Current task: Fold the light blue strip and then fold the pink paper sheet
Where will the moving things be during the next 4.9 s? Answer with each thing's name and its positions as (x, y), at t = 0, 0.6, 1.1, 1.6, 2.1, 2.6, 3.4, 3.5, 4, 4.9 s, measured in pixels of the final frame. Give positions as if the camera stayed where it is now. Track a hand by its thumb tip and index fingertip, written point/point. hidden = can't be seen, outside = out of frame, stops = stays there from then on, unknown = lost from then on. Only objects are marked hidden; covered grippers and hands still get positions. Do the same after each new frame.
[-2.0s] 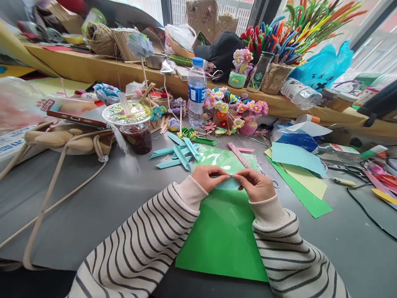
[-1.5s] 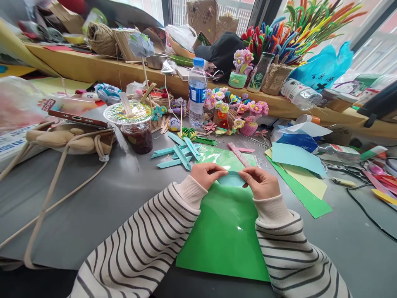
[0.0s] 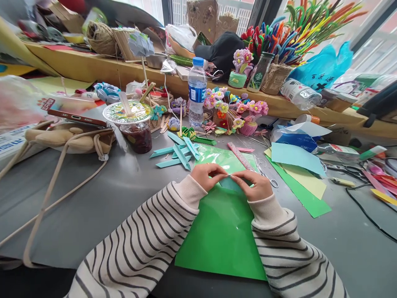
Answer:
light blue paper strip: (230, 182) (231, 176) (230, 179) (232, 173) (222, 174) (223, 174) (232, 173) (233, 173) (232, 174) (228, 174)
left hand: (227, 175)/(227, 176) (224, 170)/(222, 170) (226, 172)/(224, 172) (221, 161)/(220, 163) (224, 166)/(218, 159) (230, 176)/(224, 169) (230, 176)/(222, 168) (230, 173)/(222, 168) (231, 177)/(226, 176) (226, 163)/(229, 174)
right hand: (235, 177)/(230, 178) (245, 171)/(243, 172) (239, 175)/(239, 177) (244, 171)/(244, 174) (232, 181)/(232, 186) (229, 182)/(230, 188) (238, 174)/(240, 172) (239, 174)/(242, 171) (239, 175)/(238, 170) (237, 175)/(233, 169)

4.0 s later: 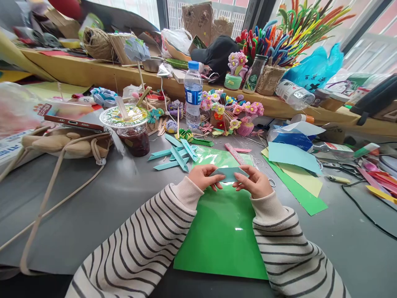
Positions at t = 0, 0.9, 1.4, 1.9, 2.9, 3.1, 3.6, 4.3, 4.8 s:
left hand: (228, 178)/(224, 176) (223, 164)/(226, 174) (226, 170)/(225, 171) (227, 172)/(226, 172) (227, 174)/(225, 173) (227, 175)/(226, 174) (227, 176)/(226, 174) (222, 169)/(220, 173) (228, 180)/(225, 181)
right hand: (236, 175)/(235, 170) (234, 176)/(231, 170) (233, 176)/(229, 172) (234, 174)/(231, 173) (232, 174)/(230, 173) (231, 176)/(230, 177) (230, 175)/(230, 178) (235, 173)/(235, 177) (232, 177)/(237, 180)

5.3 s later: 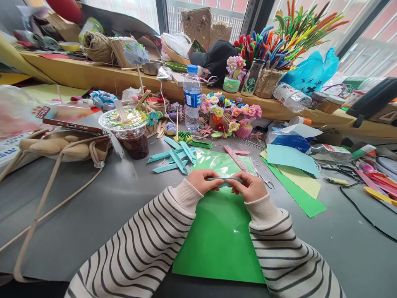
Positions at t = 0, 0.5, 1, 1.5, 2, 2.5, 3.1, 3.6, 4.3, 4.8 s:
left hand: (226, 182)/(222, 183) (224, 174)/(222, 175) (223, 175)/(219, 176) (224, 174)/(219, 179) (225, 180)/(222, 181) (225, 179)/(225, 181) (225, 173)/(224, 179) (227, 178)/(225, 177) (223, 176)/(221, 175) (223, 175)/(220, 166)
right hand: (229, 180)/(230, 181) (235, 176)/(232, 176) (233, 178)/(232, 178) (235, 176)/(235, 180) (235, 176)/(233, 179) (231, 178)/(229, 181) (232, 178)/(230, 175) (228, 181)/(228, 177) (234, 179)/(234, 177) (231, 181)/(228, 182)

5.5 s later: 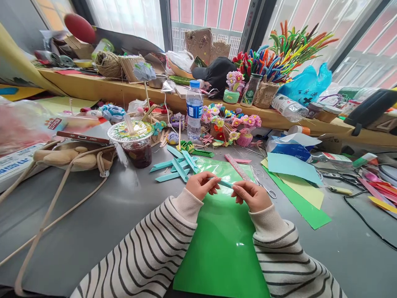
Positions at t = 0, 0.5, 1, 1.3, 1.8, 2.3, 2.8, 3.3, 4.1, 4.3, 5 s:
left hand: (222, 179)/(219, 181) (224, 184)/(215, 176) (223, 185)/(218, 177) (223, 188)/(224, 187) (226, 187)/(222, 178) (225, 185)/(222, 185) (225, 183)/(222, 185) (216, 171)/(220, 177) (225, 183)/(221, 180) stops
right hand: (235, 187)/(233, 189) (241, 185)/(240, 186) (243, 189)/(241, 186) (243, 189)/(241, 187) (240, 190)/(238, 191) (237, 186)/(239, 191) (240, 183)/(241, 191) (241, 184)/(240, 183) (241, 184)/(236, 182) (238, 188)/(234, 183) (234, 191)/(229, 185)

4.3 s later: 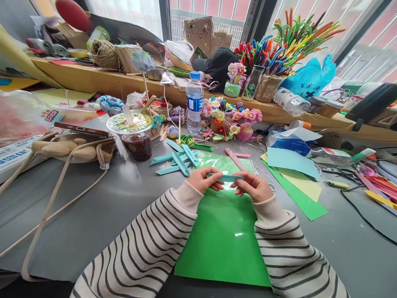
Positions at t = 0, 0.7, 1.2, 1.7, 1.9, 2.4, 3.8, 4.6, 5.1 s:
light blue paper strip: (228, 178) (226, 181) (226, 184) (227, 184) (227, 182) (183, 152) (179, 169) hidden hidden
pink ruler: (238, 163) (238, 163) (238, 163) (238, 163) (238, 163) (240, 165) (265, 165) stops
left hand: (225, 175)/(222, 176) (226, 177)/(224, 178) (225, 184)/(224, 181) (223, 186)/(224, 185) (220, 182)/(221, 182) (184, 155)/(181, 164) (182, 160)/(182, 160) (228, 170)/(225, 158) (230, 172)/(227, 159)
right hand: (237, 180)/(233, 176) (233, 184)/(229, 178) (230, 185)/(230, 186) (231, 184)/(231, 188) (235, 182)/(235, 184) (255, 169)/(253, 172) (270, 175)/(266, 173) (243, 182)/(241, 176) (232, 170)/(230, 162)

